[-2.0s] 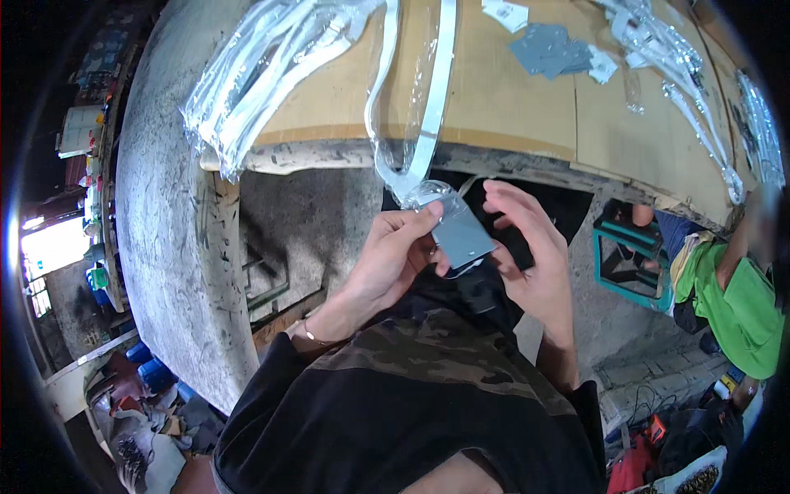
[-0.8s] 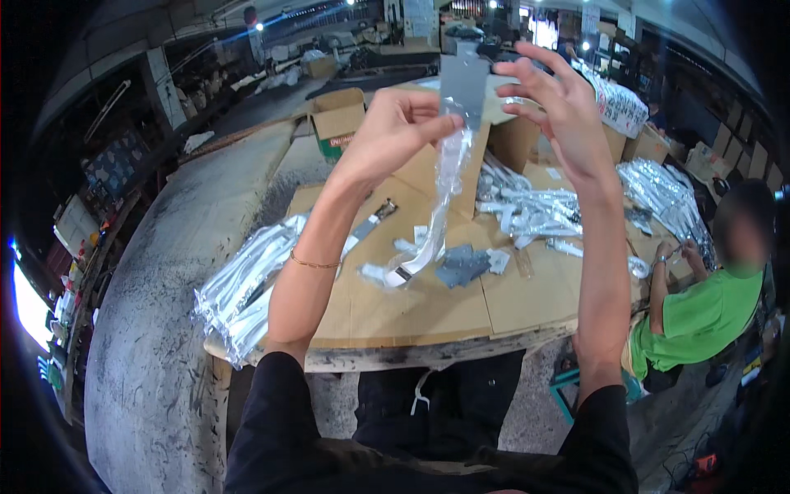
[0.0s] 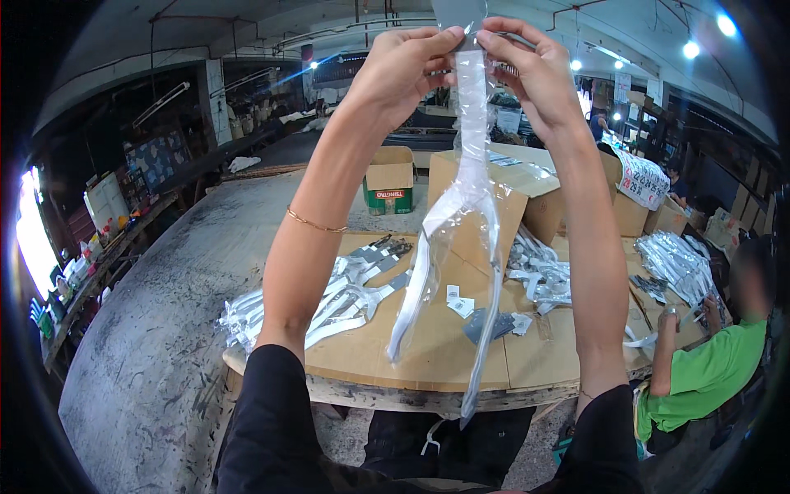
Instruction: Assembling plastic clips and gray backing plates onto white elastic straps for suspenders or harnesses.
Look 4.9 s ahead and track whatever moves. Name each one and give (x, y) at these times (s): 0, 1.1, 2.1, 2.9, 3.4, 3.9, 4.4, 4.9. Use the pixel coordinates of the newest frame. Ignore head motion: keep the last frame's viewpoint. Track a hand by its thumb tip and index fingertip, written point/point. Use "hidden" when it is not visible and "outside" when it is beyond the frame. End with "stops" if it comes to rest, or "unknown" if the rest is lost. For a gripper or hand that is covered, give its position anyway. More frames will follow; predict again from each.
white suspenders with gray tag in clear plastic sleeve: (470, 191) (452, 235) (490, 242) (464, 251) (450, 250) (446, 256) (429, 254) (455, 259)
left hand: (458, 35)/(468, 45) (447, 54)/(470, 60) (477, 87)/(511, 109) (472, 101)/(490, 107) (464, 101)/(480, 103) (456, 118)/(463, 111) (450, 77)/(448, 79) (467, 100)/(471, 86)
right hand: (486, 37)/(480, 30) (458, 66)/(456, 52) (502, 94)/(505, 88) (512, 108)/(513, 101) (507, 113)/(499, 99) (487, 111)/(495, 107) (491, 97)/(486, 88) (518, 98)/(510, 86)

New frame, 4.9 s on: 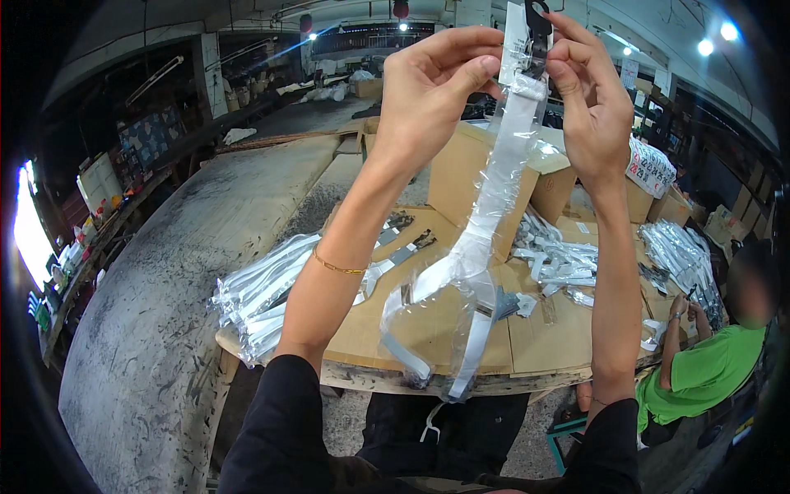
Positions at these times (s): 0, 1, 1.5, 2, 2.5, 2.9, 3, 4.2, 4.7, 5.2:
white suspenders with gray tag in clear plastic sleeve: (476, 237) (495, 255) (495, 257) (491, 260) (482, 262) (500, 261) (489, 264) (480, 256) stops
left hand: (500, 56)/(503, 43) (528, 74)/(524, 66) (506, 85)/(516, 72) (516, 93)/(515, 87) (506, 106)/(507, 106) (514, 139)/(510, 130) (520, 128)/(518, 127) (513, 142)/(510, 136) (513, 136)/(498, 129) (509, 156)/(492, 133)
right hand: (555, 62)/(545, 48) (542, 86)/(533, 72) (565, 87)/(555, 75) (551, 90)/(547, 81) (542, 73)/(535, 57) (545, 58)/(536, 62) (537, 54)/(531, 61) (509, 87)/(513, 73) (522, 117)/(515, 95) (535, 123)/(510, 74)

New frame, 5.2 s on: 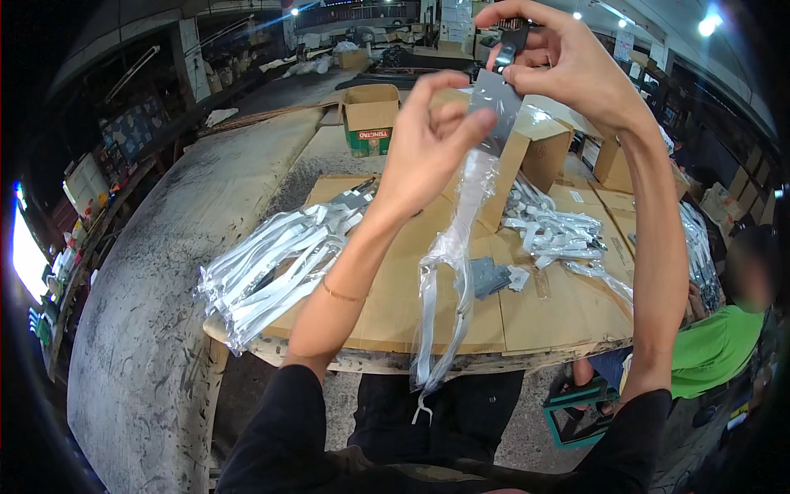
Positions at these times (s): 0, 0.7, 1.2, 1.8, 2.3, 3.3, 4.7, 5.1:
white suspenders with gray tag in clear plastic sleeve: (457, 235) (444, 227) (441, 231) (439, 235) (447, 236) (436, 251) (439, 254) (445, 260)
left hand: (489, 119)/(470, 94) (445, 255)/(439, 239) (475, 183)/(480, 185) (479, 95)/(481, 107) (468, 95)/(469, 79) (462, 130)/(478, 110) (455, 149)/(460, 152) (477, 152)/(481, 159)
right hand: (517, 80)/(486, 26) (519, 57)/(505, 12) (510, 58)/(493, 8) (491, 70)/(467, 13) (495, 78)/(473, 37) (499, 75)/(499, 55) (465, 144)/(480, 137) (499, 122)/(507, 95)

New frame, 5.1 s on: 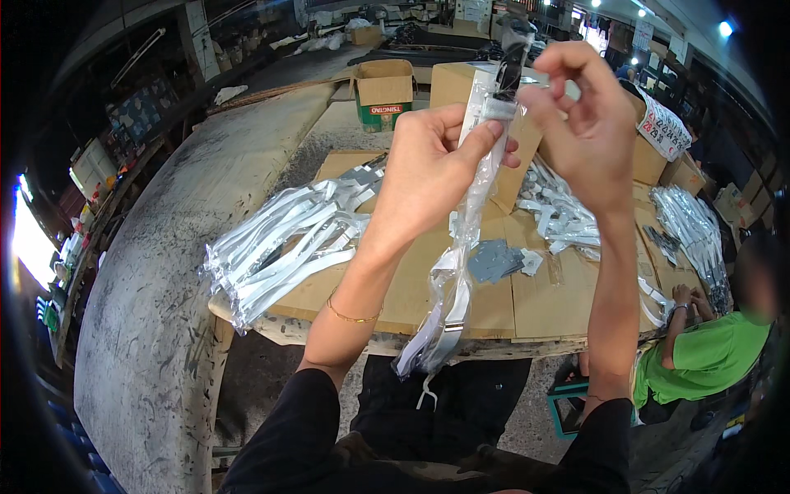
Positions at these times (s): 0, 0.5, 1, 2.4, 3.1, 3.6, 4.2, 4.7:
white suspenders with gray tag in clear plastic sleeve: (463, 242) (470, 240) (467, 240) (482, 254) (475, 237) (470, 248) (498, 257) (499, 267)
left hand: (501, 126)/(505, 134) (498, 131)/(509, 134) (493, 130)/(502, 132) (525, 42)/(542, 66) (505, 22)/(499, 26) (508, 34)/(506, 54) (512, 110)/(530, 132) (506, 153)/(536, 160)
right hand: (527, 94)/(537, 66) (532, 103)/(522, 83) (521, 98)/(512, 83) (529, 18)/(519, 3) (565, 4)/outside (538, 22)/(540, 6) (521, 46)/(517, 42) (530, 84)/(521, 97)

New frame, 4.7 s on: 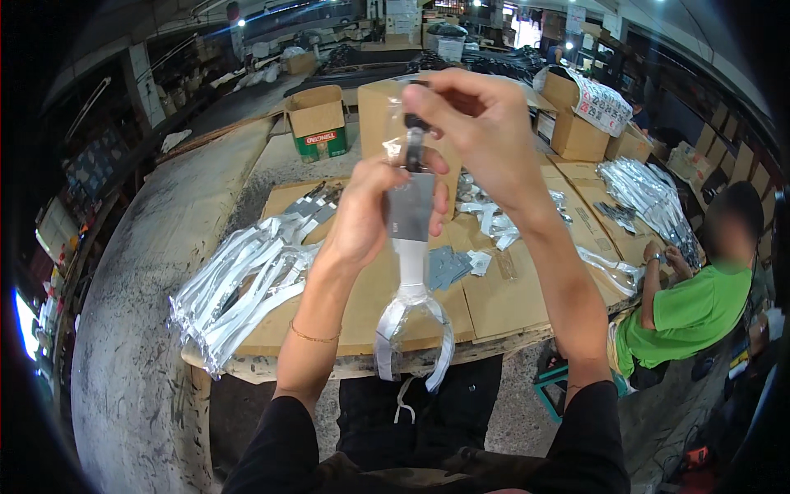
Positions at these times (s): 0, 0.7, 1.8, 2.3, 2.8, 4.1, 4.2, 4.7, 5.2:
white suspenders with gray tag in clear plastic sleeve: (412, 279) (404, 287) (408, 293) (413, 294) (398, 289) (405, 299) stops
left hand: (402, 169)/(438, 168) (402, 184)/(441, 192) (387, 199)/(433, 219) (403, 212)/(437, 231) (379, 206)/(423, 230) (395, 223)/(429, 251) (391, 227)/(426, 246) (396, 223)/(427, 242) (405, 232)/(421, 243)
right hand: (408, 98)/(407, 112) (412, 109)/(411, 111) (403, 157)/(406, 176) (432, 111)/(405, 127) (390, 144)/(380, 147) (410, 133)/(387, 147) (399, 139)/(377, 150) (409, 149)/(396, 164) (402, 168)/(396, 174)

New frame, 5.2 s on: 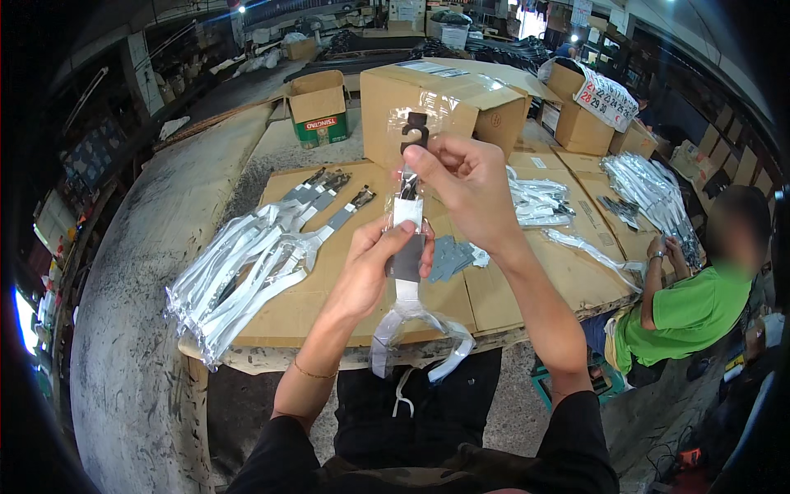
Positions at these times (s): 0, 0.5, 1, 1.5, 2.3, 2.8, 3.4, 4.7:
white suspenders with gray tag in clear plastic sleeve: (407, 291) (402, 296) (410, 296) (422, 298) (416, 299) stops
left hand: (411, 224)/(428, 236) (411, 235)/(424, 239) (398, 222)/(431, 240) (403, 216)/(447, 254) (412, 238)/(442, 249) (407, 233)/(438, 258) (397, 221)/(439, 238) (419, 236)/(442, 251)
right hand: (410, 156)/(403, 162) (399, 158)/(390, 169) (444, 113)/(402, 146) (453, 100)/(401, 140) (428, 124)/(411, 147) (419, 140)/(406, 135) (411, 138)/(391, 144) (436, 151)/(416, 165)

